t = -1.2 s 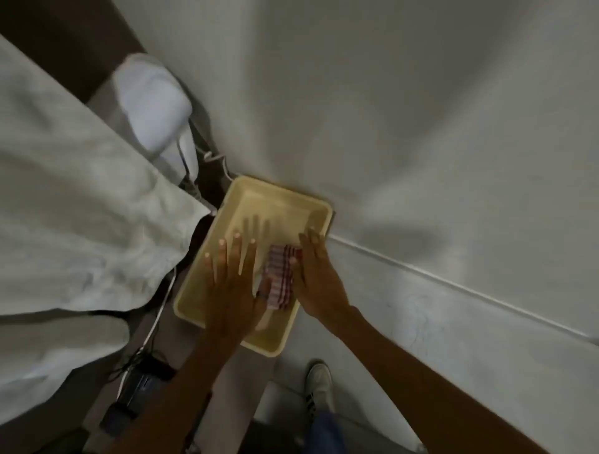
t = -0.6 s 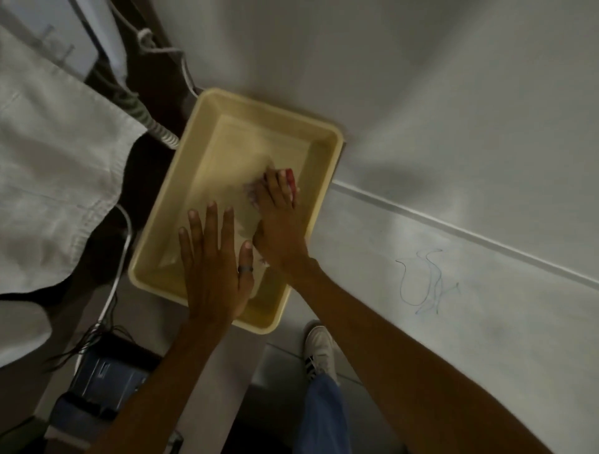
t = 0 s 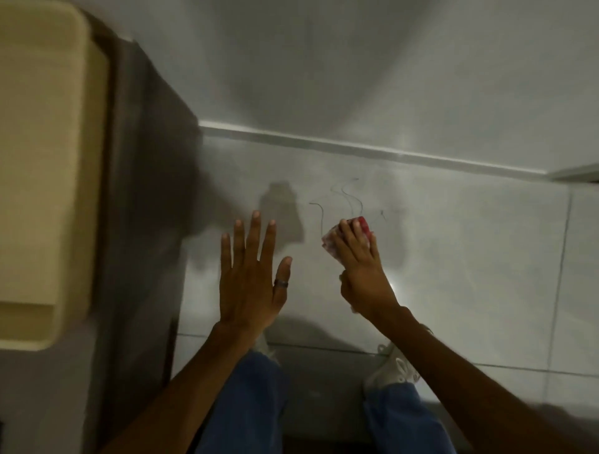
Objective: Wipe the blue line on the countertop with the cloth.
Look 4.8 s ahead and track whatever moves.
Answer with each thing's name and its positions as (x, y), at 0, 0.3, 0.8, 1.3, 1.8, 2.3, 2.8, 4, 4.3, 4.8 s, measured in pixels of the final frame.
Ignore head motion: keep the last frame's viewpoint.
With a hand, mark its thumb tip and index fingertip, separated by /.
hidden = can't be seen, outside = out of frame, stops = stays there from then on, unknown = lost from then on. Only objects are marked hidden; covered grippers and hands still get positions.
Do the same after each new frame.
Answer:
red and white checkered cloth: (347, 240) (366, 235) (376, 223) (388, 220) (359, 241) (353, 241) (363, 230) (336, 200) (345, 225) (337, 221)
left hand: (287, 258)/(268, 219) (309, 248)/(297, 223) (302, 239)/(293, 219) stops
right hand: (349, 269)/(338, 225) (364, 257)/(358, 226) (367, 233)/(373, 212) (372, 227)/(384, 209) (351, 254)/(358, 233) (344, 256)/(349, 234) (350, 242)/(356, 221) (331, 212)/(330, 192) (332, 238)/(335, 216) (325, 232)/(328, 211)

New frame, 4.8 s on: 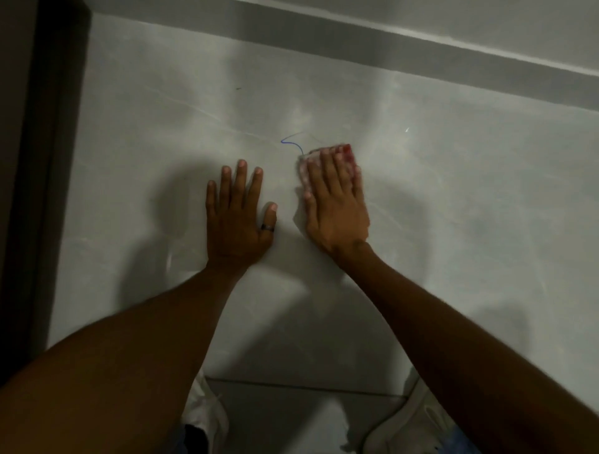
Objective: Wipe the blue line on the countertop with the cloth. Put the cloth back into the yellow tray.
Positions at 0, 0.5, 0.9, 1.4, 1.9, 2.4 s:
red and white checkered cloth: (328, 168) (292, 126) (360, 154) (386, 116) (295, 270) hidden
left hand: (267, 202)/(250, 164) (270, 201)/(252, 166) (267, 203)/(251, 166) (269, 204)/(253, 168) (232, 227)/(254, 264) unknown
right hand: (306, 189)/(313, 153) (272, 150)/(276, 114) (341, 171)/(351, 138) (361, 139)/(370, 100) (314, 248)/(262, 242) unknown

